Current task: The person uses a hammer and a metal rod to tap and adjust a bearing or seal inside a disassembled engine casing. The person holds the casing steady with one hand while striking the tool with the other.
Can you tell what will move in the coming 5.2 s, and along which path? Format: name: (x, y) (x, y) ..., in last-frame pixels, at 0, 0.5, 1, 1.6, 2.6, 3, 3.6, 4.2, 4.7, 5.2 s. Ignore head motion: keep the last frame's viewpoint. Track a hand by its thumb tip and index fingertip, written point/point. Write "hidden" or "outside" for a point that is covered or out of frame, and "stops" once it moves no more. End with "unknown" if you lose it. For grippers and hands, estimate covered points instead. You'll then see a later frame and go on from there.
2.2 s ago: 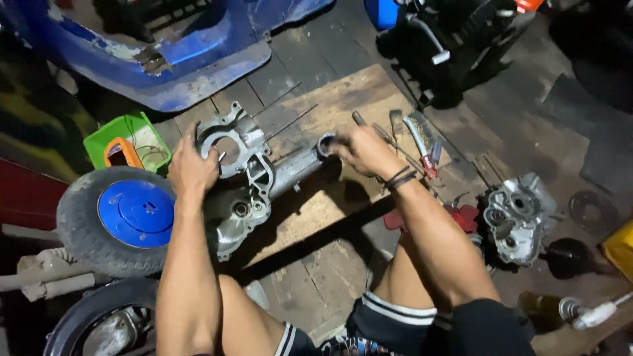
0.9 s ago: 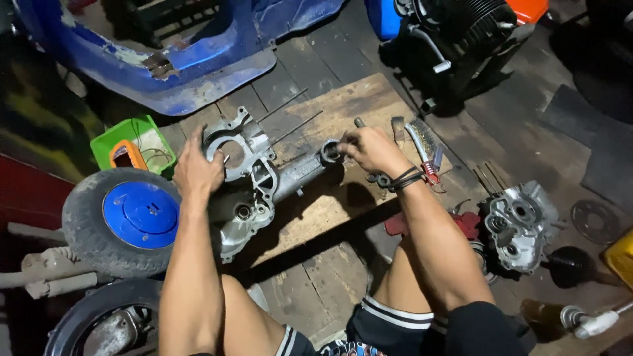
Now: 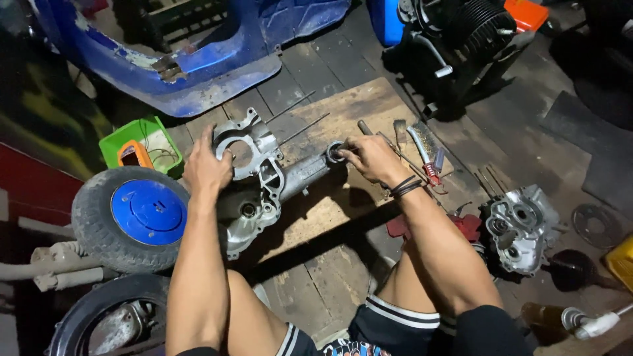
thin metal hand tool: (343, 146) (340, 152) (336, 144) (342, 148) (376, 144) (378, 147) (360, 148) (368, 137) stops
right hand: (341, 153)/(347, 154) (340, 160)/(346, 159) (340, 149)/(344, 150) (344, 159)/(350, 159) (377, 148)/(377, 144) (383, 150)/(378, 146) (364, 151)/(366, 148) (371, 138)/(374, 140) stops

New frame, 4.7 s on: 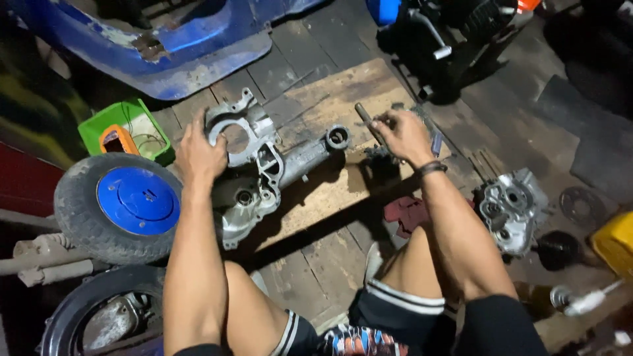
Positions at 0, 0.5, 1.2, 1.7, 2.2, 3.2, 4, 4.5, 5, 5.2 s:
silver engine casing with long arm: (267, 162) (267, 163) (263, 158) (260, 157) (262, 159) (274, 170) (279, 182) stops
thin metal hand tool: (372, 122) (367, 123) (371, 142) (352, 145) (333, 156) (395, 139) (353, 160) (361, 151) (363, 154) (357, 150)
left hand: (221, 137)/(204, 113) (221, 137)/(203, 111) (221, 134)/(204, 109) (218, 132)/(199, 107) (221, 134)/(203, 110) (229, 147)/(212, 117) (236, 155)/(222, 125) stops
right hand: (376, 124)/(379, 122) (375, 123)/(376, 122) (367, 151)/(370, 149) (349, 155)/(355, 153) (339, 164)/(341, 160) (383, 146)/(386, 125) (356, 172)/(360, 173) (365, 158)/(366, 157) (356, 161)/(359, 160) (357, 159)/(360, 156)

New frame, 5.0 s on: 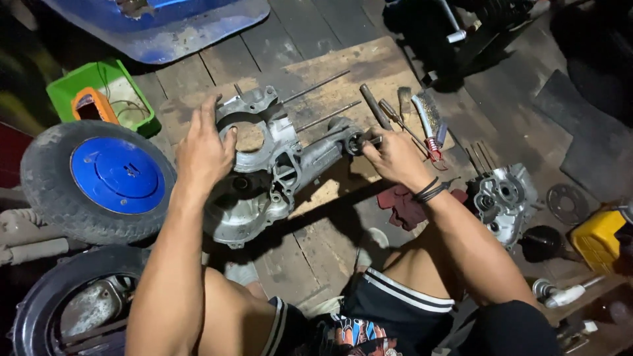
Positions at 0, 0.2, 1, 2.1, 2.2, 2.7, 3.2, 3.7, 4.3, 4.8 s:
right hand: (364, 149)/(366, 147) (366, 146)/(368, 144) (367, 154)/(365, 142) (371, 141)/(368, 148) (369, 144)/(367, 149) (366, 137)/(367, 145) (373, 136)/(373, 140) (365, 134)/(362, 136) (370, 141)/(370, 135) (370, 136)/(371, 131)

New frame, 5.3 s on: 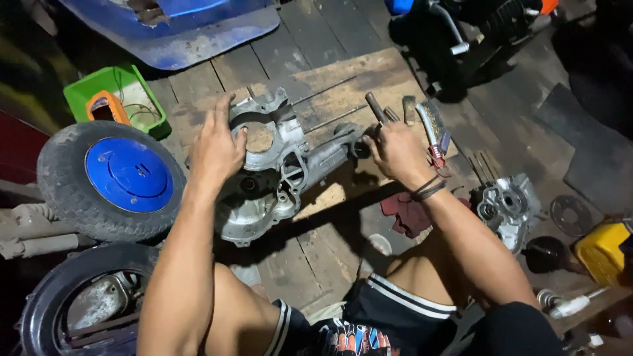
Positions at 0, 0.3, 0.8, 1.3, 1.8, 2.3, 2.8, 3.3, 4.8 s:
right hand: (370, 144)/(375, 138) (380, 134)/(380, 135) (376, 143)/(372, 146) (373, 142)/(369, 142) (370, 144)/(378, 141) (367, 148)/(370, 148) (369, 146)/(373, 149) (381, 152)/(377, 149) (363, 139)/(371, 146)

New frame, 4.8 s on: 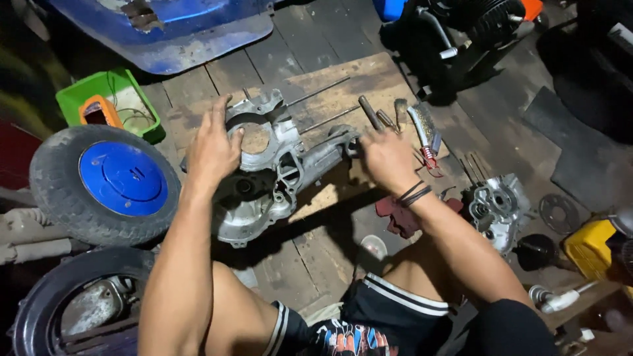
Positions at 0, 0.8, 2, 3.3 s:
right hand: (357, 140)/(365, 148) (358, 152)/(369, 144) (377, 152)/(377, 147) (362, 166)/(364, 150)

